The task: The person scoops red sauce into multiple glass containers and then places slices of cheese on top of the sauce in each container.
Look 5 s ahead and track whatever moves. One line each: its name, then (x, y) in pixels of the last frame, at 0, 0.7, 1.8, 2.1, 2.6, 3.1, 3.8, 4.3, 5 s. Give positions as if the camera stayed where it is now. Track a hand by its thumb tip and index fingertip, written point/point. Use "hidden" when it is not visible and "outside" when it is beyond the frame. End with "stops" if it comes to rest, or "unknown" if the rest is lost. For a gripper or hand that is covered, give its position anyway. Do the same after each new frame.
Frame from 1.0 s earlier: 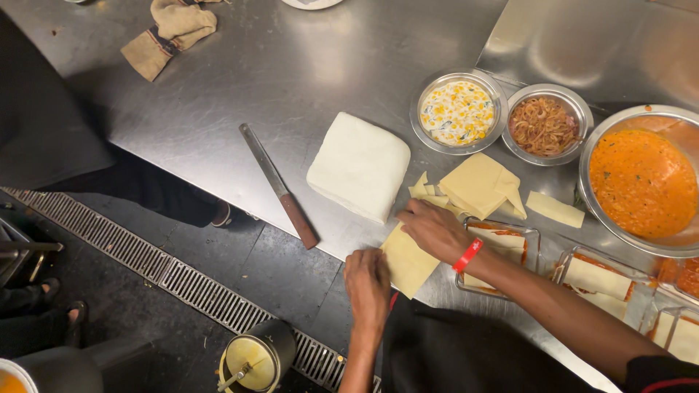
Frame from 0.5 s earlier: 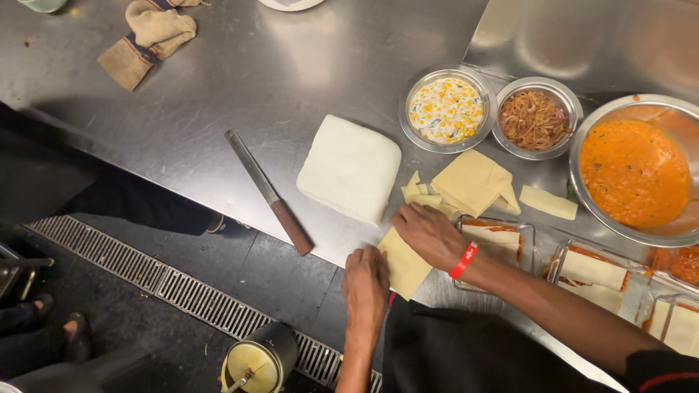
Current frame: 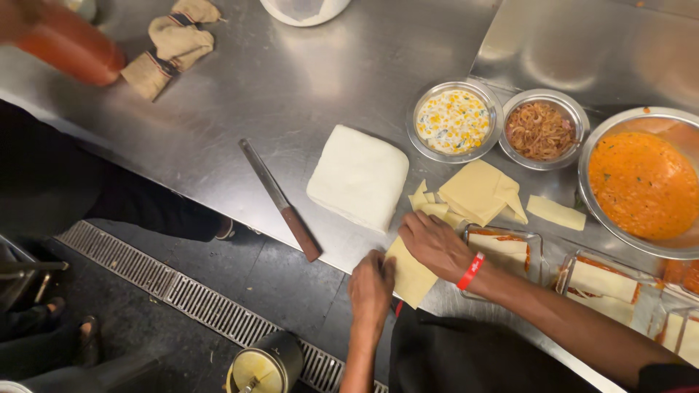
torn pale yellow slice: (411, 273) (419, 258) (449, 231) (428, 205) stops
square pale yellow slice: hidden hidden (416, 265) (416, 265) (412, 267) (517, 287) (670, 283) (668, 285) (655, 259)
left hand: (392, 260)/(383, 268) (394, 249)/(387, 251) (398, 252)/(390, 257) (406, 266)/(402, 264) (425, 307)/(421, 299) (509, 289)/(504, 274) (695, 261)/outside (678, 265)/outside (696, 273)/outside
right hand: (415, 244)/(411, 236) (402, 223)/(411, 220) (456, 207)/(447, 200) (423, 236)/(405, 229) (452, 296)/(449, 289) (568, 292)/(558, 288) outside outside outside/(695, 266)

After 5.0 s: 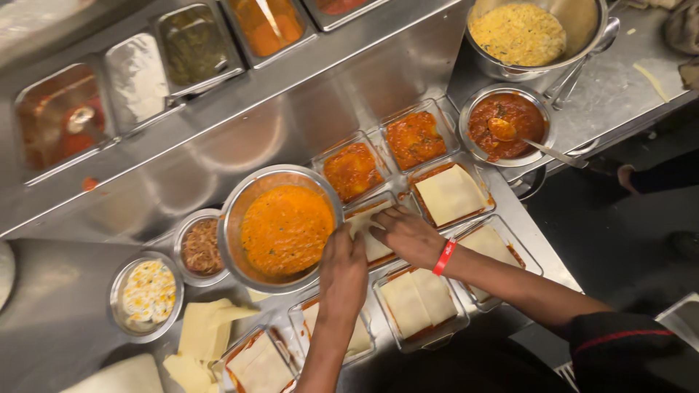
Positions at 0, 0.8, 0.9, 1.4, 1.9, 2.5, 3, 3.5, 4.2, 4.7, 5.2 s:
left hand: (356, 252)/(355, 232) outside outside outside outside outside outside outside outside outside outside
right hand: (387, 240)/(373, 230) (289, 362)/(269, 355) outside (210, 388)/(210, 382) (211, 391)/(214, 386) (215, 385)/(215, 385) (212, 380)/(215, 376) (213, 384)/(213, 379) outside outside outside

